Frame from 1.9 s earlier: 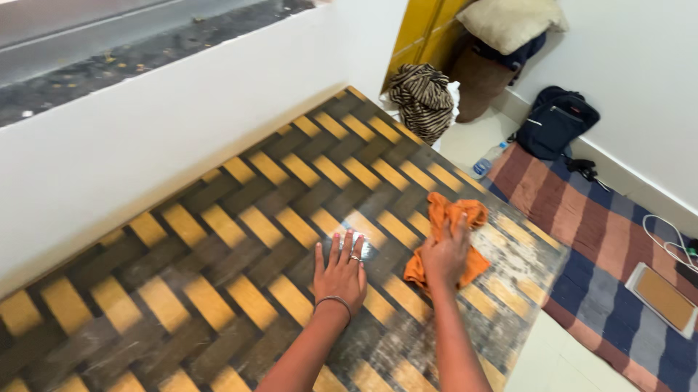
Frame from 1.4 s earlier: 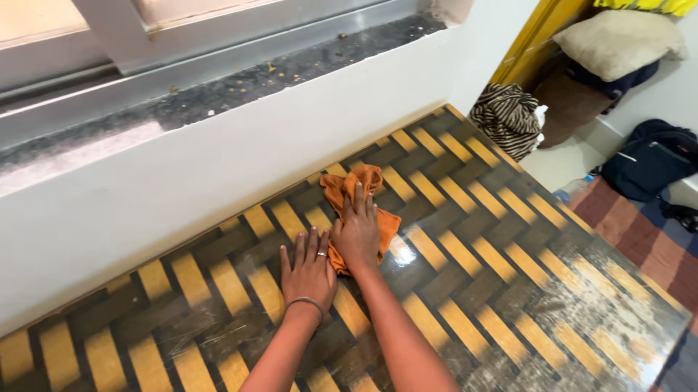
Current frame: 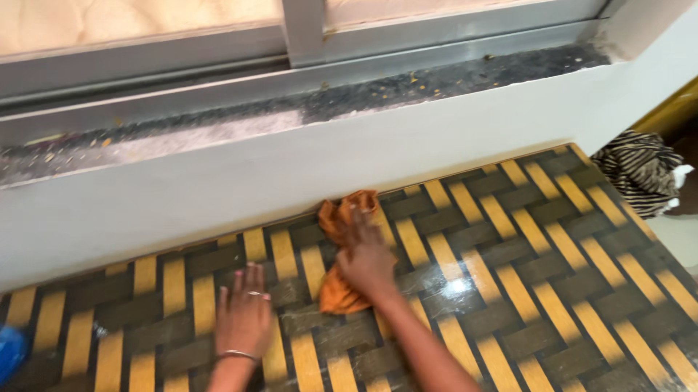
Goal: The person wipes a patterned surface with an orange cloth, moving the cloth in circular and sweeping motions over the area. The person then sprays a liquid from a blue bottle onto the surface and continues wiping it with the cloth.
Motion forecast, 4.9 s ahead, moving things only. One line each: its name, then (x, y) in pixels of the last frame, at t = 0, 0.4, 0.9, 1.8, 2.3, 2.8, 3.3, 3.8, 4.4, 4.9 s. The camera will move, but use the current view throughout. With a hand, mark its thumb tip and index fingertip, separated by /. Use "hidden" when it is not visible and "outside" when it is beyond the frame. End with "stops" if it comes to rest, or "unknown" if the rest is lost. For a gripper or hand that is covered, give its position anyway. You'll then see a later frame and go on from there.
orange cloth: (353, 250) (453, 212) (267, 262) (364, 249) (205, 299) (373, 270) (163, 309) (311, 267) (169, 282) (287, 288)
left hand: (265, 296)/(256, 264) (209, 312)/(204, 278) (204, 309)/(201, 276) (196, 311)/(193, 278) (190, 310)/(187, 281) (178, 327)/(180, 292) (134, 318)/(119, 290) (142, 326)/(141, 293) (110, 318)/(87, 302) (93, 347)/(81, 317)
right hand: (345, 249)/(345, 211) (449, 204)/(462, 182) (250, 262)/(257, 231) (361, 255)/(375, 225) (190, 306)/(194, 267) (372, 269)/(380, 241) (143, 318)/(150, 283) (314, 264)/(311, 230) (156, 288)/(152, 253) (293, 290)/(294, 243)

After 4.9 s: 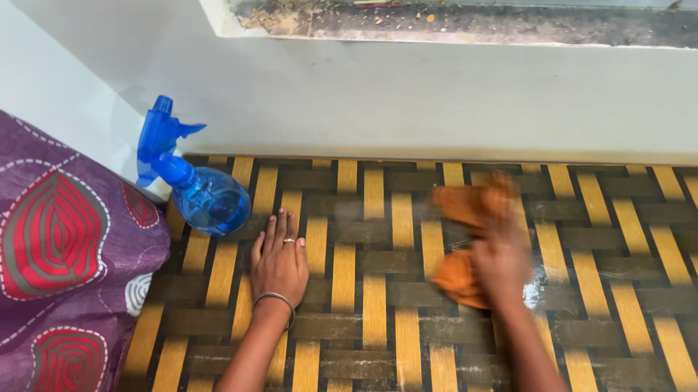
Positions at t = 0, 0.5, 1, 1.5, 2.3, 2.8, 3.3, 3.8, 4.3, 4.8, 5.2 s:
orange cloth: (478, 240) (452, 230) (338, 219) (364, 206) (375, 210) (272, 208) (245, 286) (224, 311) (195, 278) (194, 245) (171, 333)
blue spray bottle: (194, 182) (194, 182) (194, 182) (194, 182) (194, 182) (194, 182) (194, 182) (194, 182) (195, 171) (220, 146) (218, 150)
left hand: (299, 242)/(289, 212) (299, 234)/(265, 212) (272, 250)/(263, 218) (271, 248)/(247, 222) (235, 263)/(216, 236) (230, 265)/(211, 238) (178, 313)/(152, 286) (167, 314)/(141, 291) (161, 315)/(135, 294) (160, 316)/(126, 299) (166, 370)/(131, 353)
right hand: (486, 243)/(498, 196) (444, 230)/(456, 185) (351, 220)/(337, 188) (353, 206)/(355, 171) (371, 215)/(369, 180) (263, 213)/(245, 185) (264, 281)/(232, 261) (217, 321)/(204, 301) (194, 279)/(181, 249) (180, 254)/(167, 227) (162, 356)/(142, 331)

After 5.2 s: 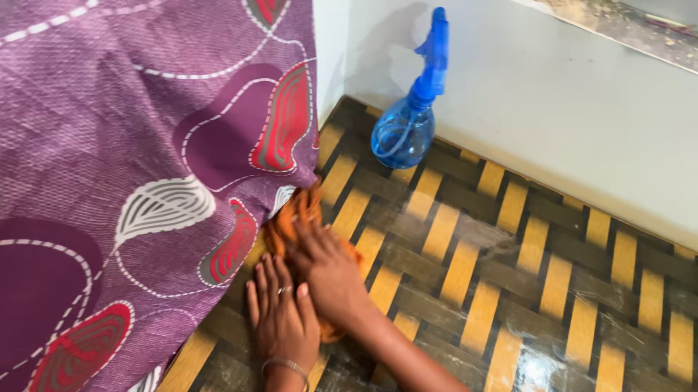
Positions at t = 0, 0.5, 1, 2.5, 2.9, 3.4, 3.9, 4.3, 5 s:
orange cloth: (311, 256) (342, 218) (315, 270) (530, 277) outside (614, 311) outside outside (675, 321)
left hand: (303, 286)/(274, 257) (297, 306)/(265, 273) (310, 290)/(286, 257) (535, 278)/(522, 244) (600, 310)/(605, 270) (597, 303)/(601, 268) (595, 306)/(599, 268) (594, 309)/(602, 269) (588, 301)/(596, 265)
right hand: (298, 272)/(288, 243) (347, 222)/(338, 193) (300, 283)/(296, 248) (528, 279)/(537, 252) outside (602, 298)/(613, 276) outside outside (683, 320)/(691, 297)

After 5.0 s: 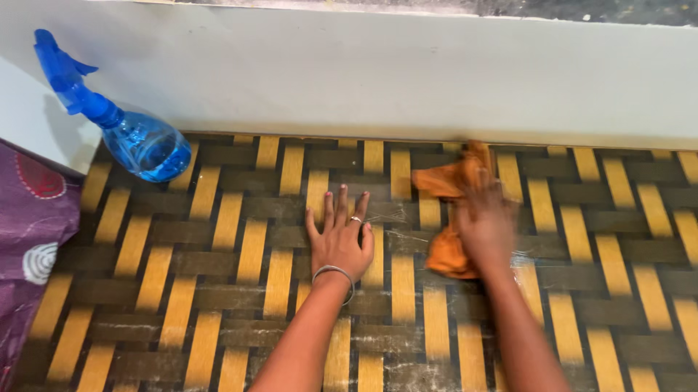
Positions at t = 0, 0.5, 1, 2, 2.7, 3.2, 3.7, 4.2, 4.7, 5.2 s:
orange cloth: (458, 211) (529, 252) (415, 247) (333, 261) (501, 284) (387, 274) (380, 279) (377, 274) (373, 283) (323, 288)
left hand: (365, 227)/(364, 193) (368, 227)/(367, 191) (355, 234)/(355, 201) (277, 274)/(275, 241) (279, 274)/(274, 234) (278, 274)/(267, 235) (352, 314)/(347, 269) (440, 289)/(430, 253) (371, 300)/(365, 305) (165, 343)/(101, 347)
right hand: (461, 208)/(465, 184) (515, 250)/(534, 214) (419, 251)/(417, 214) (285, 277)/(292, 239) (453, 290)/(458, 258) (307, 288)/(313, 256) (434, 304)/(485, 271) (436, 309)/(482, 279) stops

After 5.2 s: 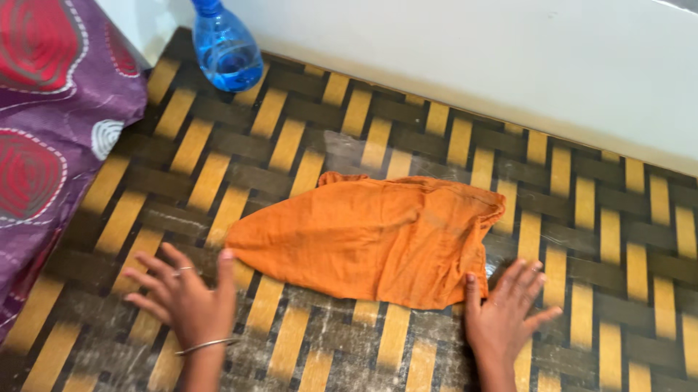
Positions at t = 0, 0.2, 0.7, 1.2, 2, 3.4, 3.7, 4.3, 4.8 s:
orange cloth: (373, 240) (373, 240) (415, 231) (435, 385) (391, 291) (401, 274) (406, 276) (406, 268) (398, 270)
left hand: (227, 251)/(164, 242) (279, 248)/(213, 236) (218, 197)/(224, 178) (177, 283)/(167, 278) (293, 213)/(275, 206) (339, 180)/(337, 170) (358, 220)/(356, 181) (362, 289)/(338, 222) (259, 289)/(222, 228)
right hand: (473, 279)/(524, 261) (472, 280)/(521, 270) outside/(687, 243) outside (486, 251)/(508, 222) (522, 218)/(524, 217) (477, 240)/(493, 208) (470, 290)/(496, 253) (391, 292)/(423, 240)

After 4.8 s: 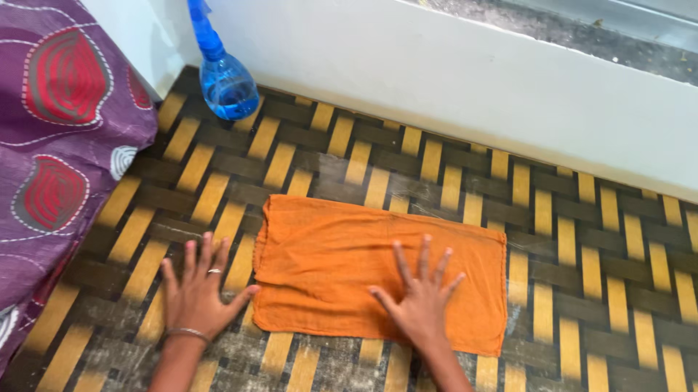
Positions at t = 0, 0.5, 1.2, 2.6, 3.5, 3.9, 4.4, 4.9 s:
orange cloth: (380, 272) (349, 263) (358, 254) (345, 213) (196, 274) (373, 276) (215, 284) (351, 216)
left hand: (256, 288)/(225, 234) (206, 285)/(177, 241) (198, 288)/(173, 245) (151, 290)/(101, 262) (103, 301)/(52, 280) (130, 292)/(79, 268) (156, 298)/(110, 268) (190, 278)/(147, 245)
right hand: (372, 290)/(399, 244) (278, 265)/(309, 215) (334, 239)/(354, 203) (329, 187)/(345, 156) (172, 277)/(161, 236) (359, 260)/(371, 226) (165, 295)/(163, 251) (337, 197)/(342, 166)

